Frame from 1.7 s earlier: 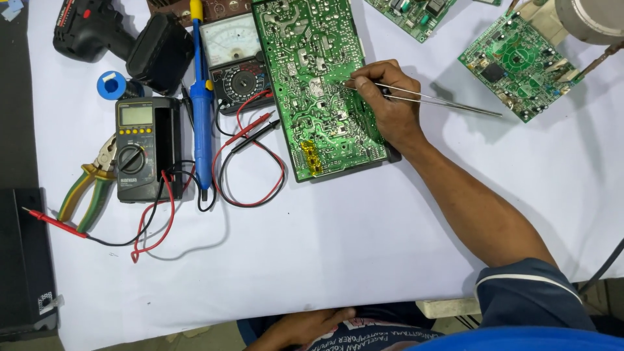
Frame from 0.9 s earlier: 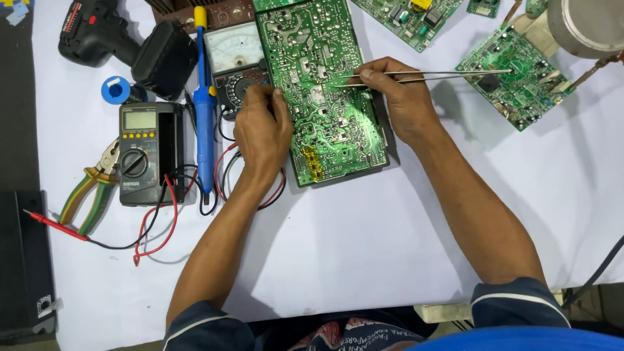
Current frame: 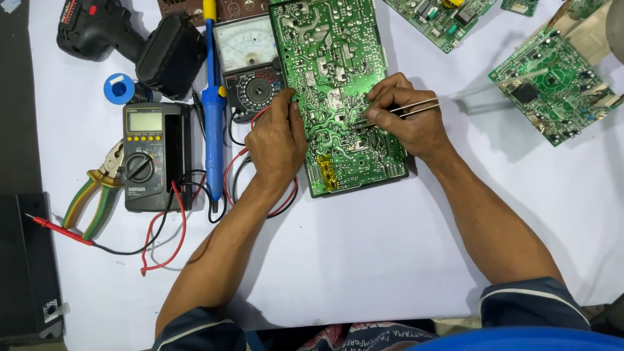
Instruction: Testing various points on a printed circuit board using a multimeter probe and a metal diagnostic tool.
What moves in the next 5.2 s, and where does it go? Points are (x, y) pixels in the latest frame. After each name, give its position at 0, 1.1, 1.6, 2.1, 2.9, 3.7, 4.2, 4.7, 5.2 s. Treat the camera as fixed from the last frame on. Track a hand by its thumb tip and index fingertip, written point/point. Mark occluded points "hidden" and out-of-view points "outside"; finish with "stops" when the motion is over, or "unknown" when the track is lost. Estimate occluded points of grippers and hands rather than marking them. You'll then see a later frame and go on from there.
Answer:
long metal tweezers: (434, 100) (443, 103) (444, 104) (456, 110) (470, 94) (477, 86) (439, 127) (419, 154) (427, 151)
left hand: (295, 106)/(294, 92) (292, 108)/(295, 95) (293, 109)/(295, 95) (293, 109)/(295, 95) (294, 108)/(296, 94) (299, 109)/(294, 108) (304, 112)/(294, 112) (300, 113)/(296, 106) (300, 116)/(300, 100)
right hand: (366, 116)/(371, 119) (363, 123)/(365, 123) (362, 127)/(366, 128) (366, 124)/(370, 129) (381, 123)/(387, 131) (384, 121)/(392, 131) (353, 139)/(361, 138) (333, 150)/(337, 148) (342, 134)/(349, 137)

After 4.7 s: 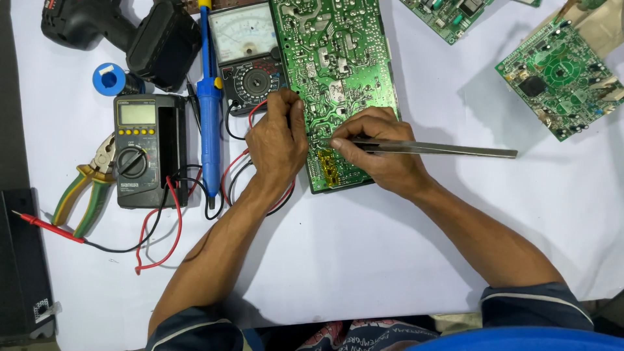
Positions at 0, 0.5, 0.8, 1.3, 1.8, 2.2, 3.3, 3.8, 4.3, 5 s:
long metal tweezers: (422, 147) (430, 145) (454, 120) (458, 114) (377, 183) (369, 185) (374, 178) (408, 161) (407, 161) (459, 107)
left hand: (298, 104)/(294, 97) (298, 108)/(298, 91) (298, 107)/(299, 92) (297, 107)/(297, 92) (299, 106)/(298, 90) (299, 108)/(300, 92) (301, 108)/(299, 92) (300, 108)/(300, 92) (302, 109)/(294, 88) (308, 112)/(282, 76)
right hand: (332, 143)/(337, 141) (343, 126)/(349, 130) (358, 111)/(365, 115) (362, 104)/(367, 108) (330, 140)/(325, 124) (333, 134)/(325, 121) (338, 125)/(327, 116) (338, 123)/(330, 108) (338, 119)/(343, 115) (370, 91)/(372, 92)

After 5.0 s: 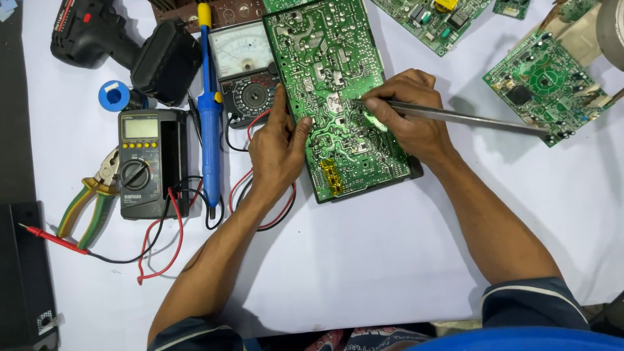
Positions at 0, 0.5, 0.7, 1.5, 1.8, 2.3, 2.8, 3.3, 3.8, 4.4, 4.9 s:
long metal tweezers: (450, 116) (446, 134) (438, 146) (420, 168) (418, 169) (421, 166) (418, 163) (405, 170) (450, 150) (479, 99) (471, 86)
left hand: (306, 123)/(280, 89) (306, 123)/(282, 87) (305, 123)/(282, 86) (303, 119)/(281, 83) (303, 119)/(281, 83) (303, 119)/(281, 84) (302, 119)/(280, 85) (322, 137)/(290, 86) (337, 144)/(332, 120) (320, 126)/(299, 98) (316, 128)/(302, 96)
right hand: (365, 102)/(367, 103) (362, 107)/(368, 108) (359, 117)/(367, 111) (354, 118)/(364, 115) (353, 119)/(362, 115) (354, 124)/(360, 120) (352, 121)/(354, 115) (347, 124)/(348, 116) (348, 145)/(351, 138) (375, 96)/(381, 99) (371, 101)/(376, 104)

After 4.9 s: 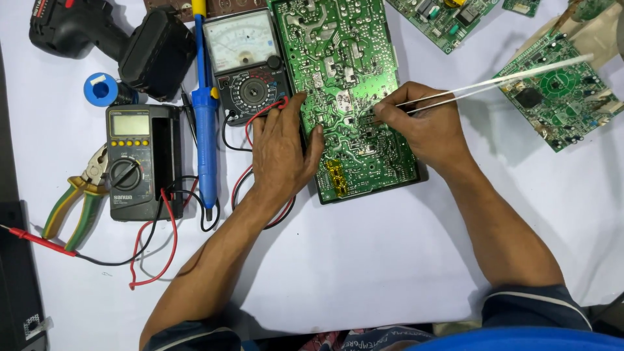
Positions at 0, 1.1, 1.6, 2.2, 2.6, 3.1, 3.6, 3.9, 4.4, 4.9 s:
long metal tweezers: (482, 87) (477, 101) (423, 152) (397, 180) (393, 169) (376, 171) (384, 154) (349, 143) (376, 148) (366, 148)
left hand: (317, 128)/(303, 95) (314, 127)/(306, 105) (315, 127)/(306, 105) (316, 126)/(306, 106) (316, 126)/(305, 104) (316, 127)/(300, 99) (318, 129)/(301, 99) (319, 131)/(304, 114) (319, 130)/(306, 122) (319, 130)/(306, 123)
right hand: (376, 101)/(381, 103) (371, 95)/(376, 100) (351, 119)/(349, 109) (345, 132)/(337, 120) (347, 128)/(333, 110) (329, 130)/(319, 112) (335, 119)/(323, 101) (320, 100)/(309, 84) (325, 112)/(315, 100) (320, 111)/(309, 98)

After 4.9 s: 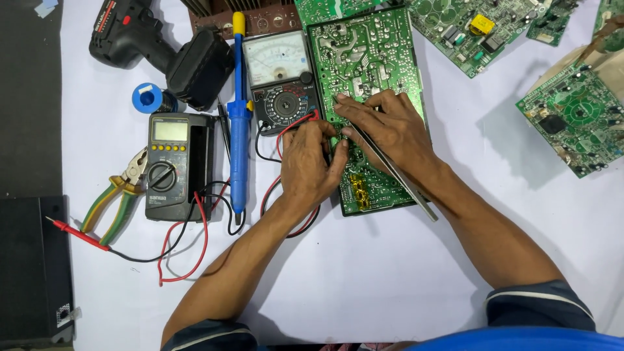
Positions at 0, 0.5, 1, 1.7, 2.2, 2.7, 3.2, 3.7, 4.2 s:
long metal tweezers: (389, 164) (383, 172) (424, 145) (411, 158) (438, 140) (477, 119) (453, 123) (460, 126) (467, 121)
right hand: (347, 126)/(338, 114) (343, 125)/(337, 112) (361, 116)/(354, 105) (355, 121)/(348, 115) (368, 119)/(364, 116) (413, 83)/(404, 73) (397, 89)/(393, 80) (399, 85)/(395, 77) (403, 88)/(399, 83)

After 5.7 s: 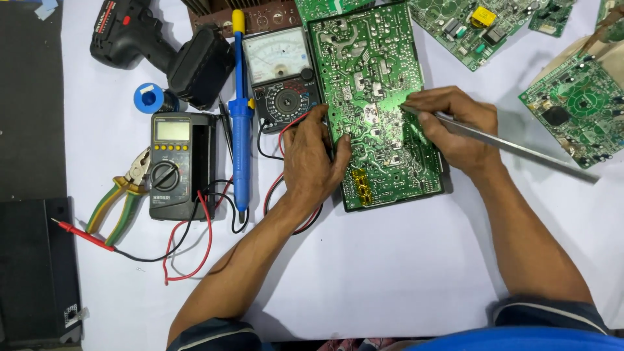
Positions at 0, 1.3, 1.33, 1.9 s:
long metal tweezers: (498, 142) (480, 170) (474, 173) (472, 171)
right hand: (416, 107)/(416, 104) (404, 124)/(405, 125) (405, 125)/(406, 126) (406, 121)/(404, 121)

